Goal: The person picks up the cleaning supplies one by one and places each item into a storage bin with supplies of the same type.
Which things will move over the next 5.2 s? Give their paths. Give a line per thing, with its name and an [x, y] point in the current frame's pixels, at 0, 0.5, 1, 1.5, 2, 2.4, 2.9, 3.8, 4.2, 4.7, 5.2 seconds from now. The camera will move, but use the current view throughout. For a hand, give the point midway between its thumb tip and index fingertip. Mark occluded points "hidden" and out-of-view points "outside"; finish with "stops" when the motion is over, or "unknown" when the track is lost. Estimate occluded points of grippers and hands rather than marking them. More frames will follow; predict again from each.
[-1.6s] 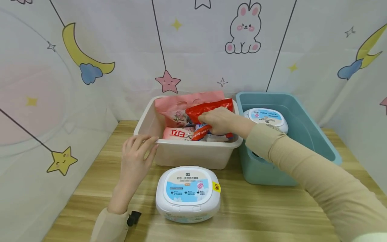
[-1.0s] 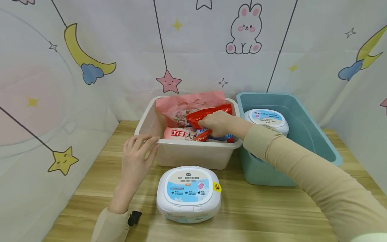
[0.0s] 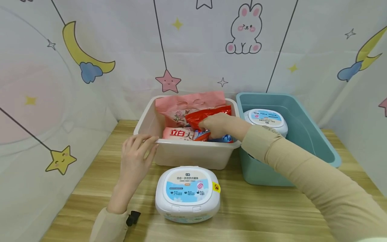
left hand: [156, 142] [156, 142] [156, 142] [156, 142] [156, 142] [156, 142] [157, 141] [157, 141] [158, 143] [160, 145] [163, 149]
right hand: [202, 137] [202, 138] [207, 137] [212, 137] [213, 134] [216, 133] [220, 133] [229, 136] [234, 137] [240, 139] [247, 141]

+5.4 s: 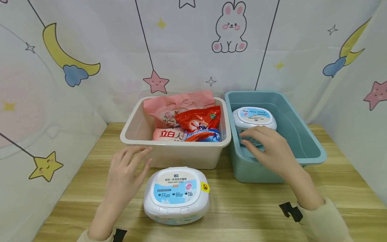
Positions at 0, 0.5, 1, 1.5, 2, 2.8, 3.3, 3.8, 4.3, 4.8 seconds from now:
left hand: [150, 153] [153, 161] [159, 168] [164, 173] [166, 177] [170, 180] [173, 182] [176, 186] [176, 191] [176, 194]
right hand: [237, 141] [243, 144] [251, 152] [260, 157] [266, 157] [286, 151] [299, 147] [307, 145] [311, 145] [314, 145]

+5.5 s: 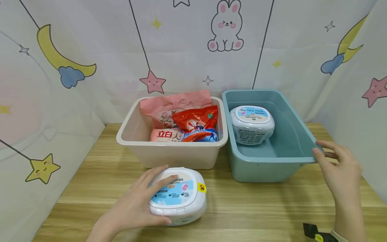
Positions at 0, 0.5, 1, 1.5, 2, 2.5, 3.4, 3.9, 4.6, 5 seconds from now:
white laundry pod box with yellow sticker: [174, 196] [174, 196] [174, 196] [174, 196] [175, 196] [175, 196] [177, 196] [178, 195] [181, 193] [182, 192]
left hand: [172, 197] [172, 197] [171, 196] [172, 197] [173, 196] [173, 196] [175, 196] [177, 196] [179, 195] [180, 195]

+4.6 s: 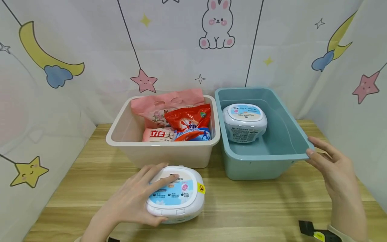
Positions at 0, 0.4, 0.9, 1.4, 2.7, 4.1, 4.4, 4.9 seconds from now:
white laundry pod box with yellow sticker: [173, 194] [174, 193] [177, 190] [180, 189] [185, 185] [193, 177] [194, 175] [197, 170]
left hand: [171, 196] [172, 196] [173, 193] [175, 193] [179, 192] [186, 184] [187, 182] [190, 179]

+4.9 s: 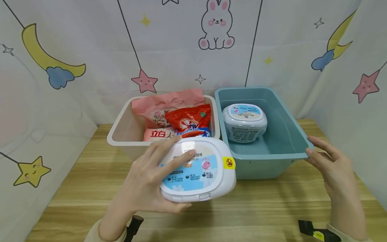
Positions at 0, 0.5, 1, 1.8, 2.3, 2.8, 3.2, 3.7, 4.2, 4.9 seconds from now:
white laundry pod box with yellow sticker: [197, 169] [201, 164] [205, 156] [215, 146] [223, 140] [228, 132] [232, 127] [241, 121] [247, 118] [261, 114]
left hand: [190, 177] [193, 170] [197, 163] [205, 156] [211, 149] [217, 141] [219, 136] [227, 128] [234, 122] [249, 117]

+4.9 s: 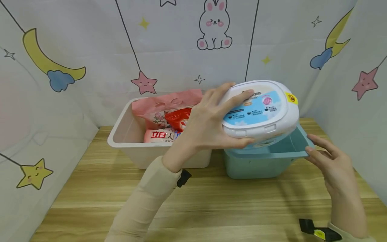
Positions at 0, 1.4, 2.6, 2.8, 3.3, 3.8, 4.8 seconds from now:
white laundry pod box with yellow sticker: [259, 114] [274, 115] [274, 119] [274, 120] [273, 123] [271, 126] [268, 130]
left hand: [246, 117] [265, 116] [270, 116] [270, 118] [271, 121] [271, 124] [269, 130]

